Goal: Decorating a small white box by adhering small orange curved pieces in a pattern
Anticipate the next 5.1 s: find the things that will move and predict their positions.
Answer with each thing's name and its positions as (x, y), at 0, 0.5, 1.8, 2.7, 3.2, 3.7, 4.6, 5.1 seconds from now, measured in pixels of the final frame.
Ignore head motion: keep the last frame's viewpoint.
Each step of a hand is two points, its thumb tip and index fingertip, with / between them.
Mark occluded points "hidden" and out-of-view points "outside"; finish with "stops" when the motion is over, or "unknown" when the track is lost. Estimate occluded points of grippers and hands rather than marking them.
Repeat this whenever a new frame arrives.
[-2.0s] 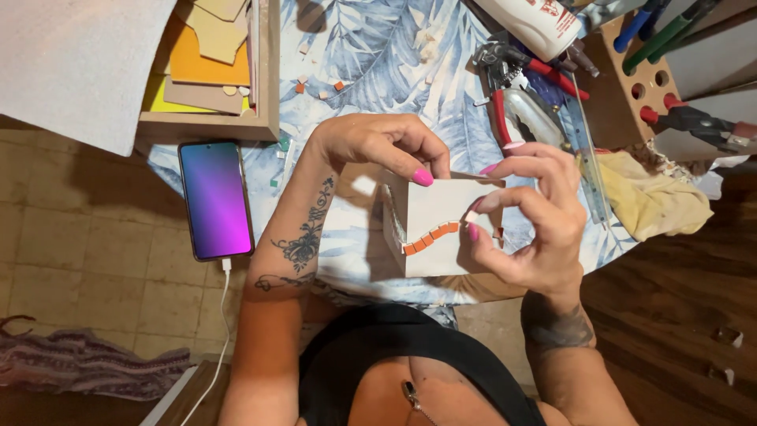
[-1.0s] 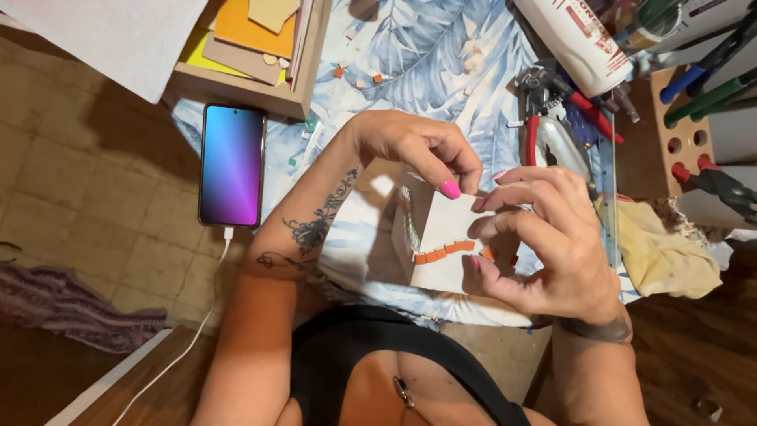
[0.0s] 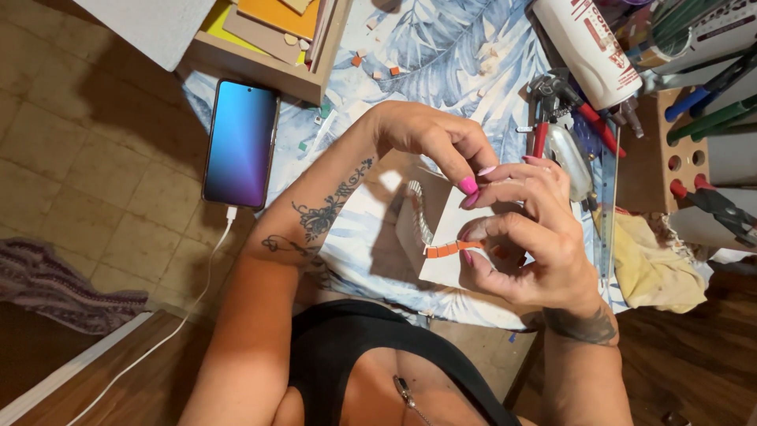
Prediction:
left hand: (471, 191)/(473, 211) (471, 191)/(472, 210) (473, 193)/(468, 207) (475, 193)/(465, 198) (476, 192)/(465, 199) stops
right hand: (465, 248)/(477, 240) (466, 248)/(474, 243) (476, 244)/(483, 237) (490, 239)/(496, 234) (491, 239)/(492, 232) (476, 248)/(498, 235) (478, 246)/(495, 232) (486, 244)/(497, 235)

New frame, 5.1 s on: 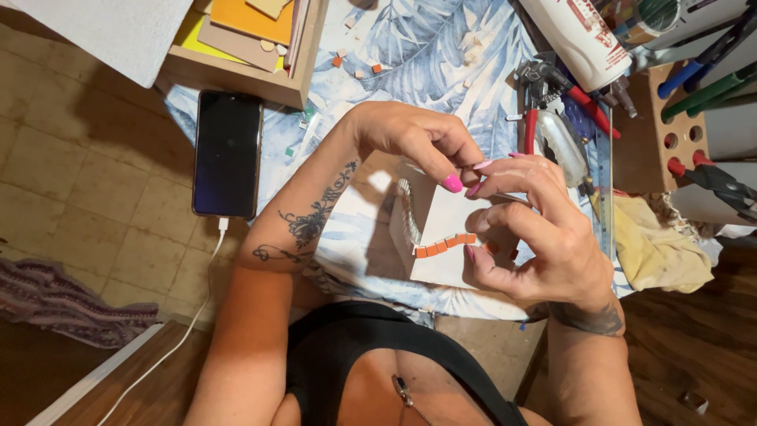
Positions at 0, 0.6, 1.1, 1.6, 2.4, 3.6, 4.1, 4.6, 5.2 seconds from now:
small white box: (448, 231) (447, 232) (467, 235) stops
small orange tile: hidden hidden (490, 247) (490, 247) (483, 239) (476, 236) stops
left hand: (458, 190)/(450, 198) (457, 190)/(451, 198) (456, 188)/(463, 208) (468, 196)/(466, 206) (464, 192)/(461, 205) stops
right hand: (471, 237)/(481, 228) (472, 236)/(480, 228) (581, 239)/(597, 227) (487, 256)/(510, 246) (486, 240)/(496, 237) (478, 238)/(489, 237) (477, 236)/(489, 237) (478, 237)/(489, 236) (502, 249)/(513, 245)

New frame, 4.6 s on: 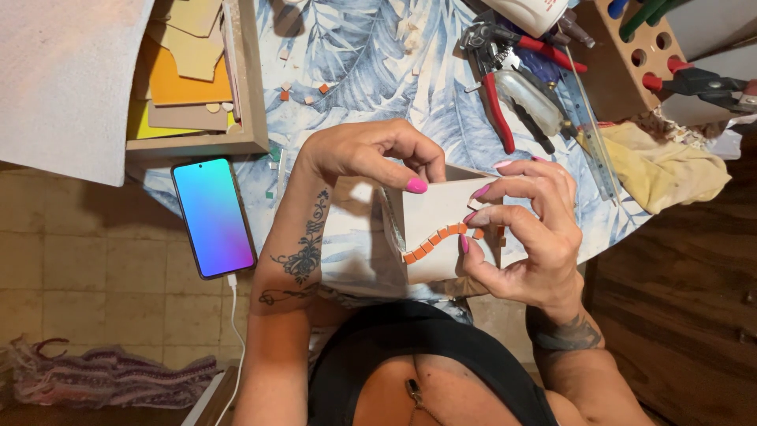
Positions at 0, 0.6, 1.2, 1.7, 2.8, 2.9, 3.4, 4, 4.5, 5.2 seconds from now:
small orange tile: (482, 259) (482, 259) (482, 259) (482, 259) (482, 259) (482, 259) (482, 259) (482, 259) (484, 249) (484, 236)
right hand: (462, 229)/(472, 225) (490, 233)/(498, 226) (485, 231)/(496, 227) (483, 233)/(491, 227) (481, 232)/(486, 227) (479, 232)/(486, 227) (480, 233)/(486, 228) (513, 246)/(516, 236) (485, 247)/(499, 246) (488, 237)/(497, 233)

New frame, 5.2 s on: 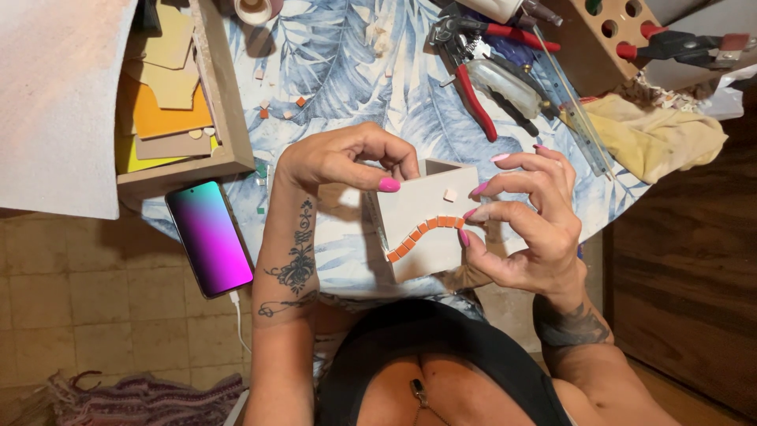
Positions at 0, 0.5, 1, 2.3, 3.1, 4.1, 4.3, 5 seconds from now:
right hand: (465, 225)/(473, 219) (463, 224)/(471, 217) (463, 224)/(471, 217) (473, 227)/(481, 221) (469, 227)/(479, 221) (501, 216)/(512, 191) (488, 196)/(493, 187) (447, 199)/(469, 197)

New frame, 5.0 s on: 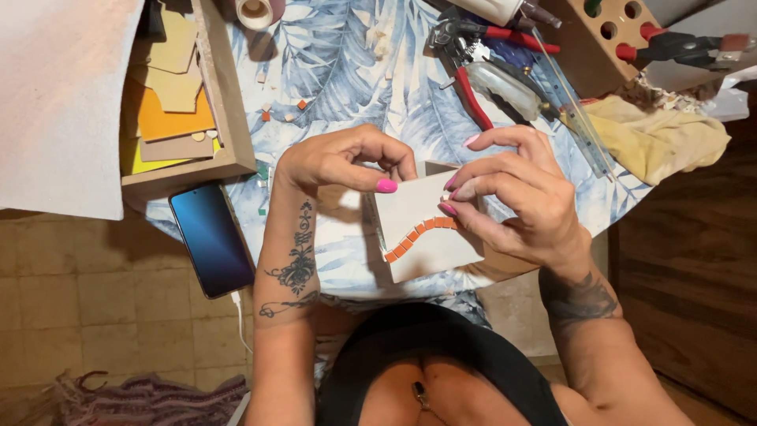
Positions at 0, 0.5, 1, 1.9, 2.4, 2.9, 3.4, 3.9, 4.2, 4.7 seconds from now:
small orange tile with white back: (447, 195) (519, 175) (481, 250) (468, 246) (472, 231) (472, 230) stops
right hand: (443, 198)/(466, 196) (517, 173)/(540, 183) (476, 246)/(506, 240) (464, 248)/(480, 238) (470, 231)/(486, 224) (469, 229)/(485, 223) (467, 230)/(482, 225) (466, 228)/(483, 225) (465, 230)/(482, 223) (510, 218)/(518, 195)

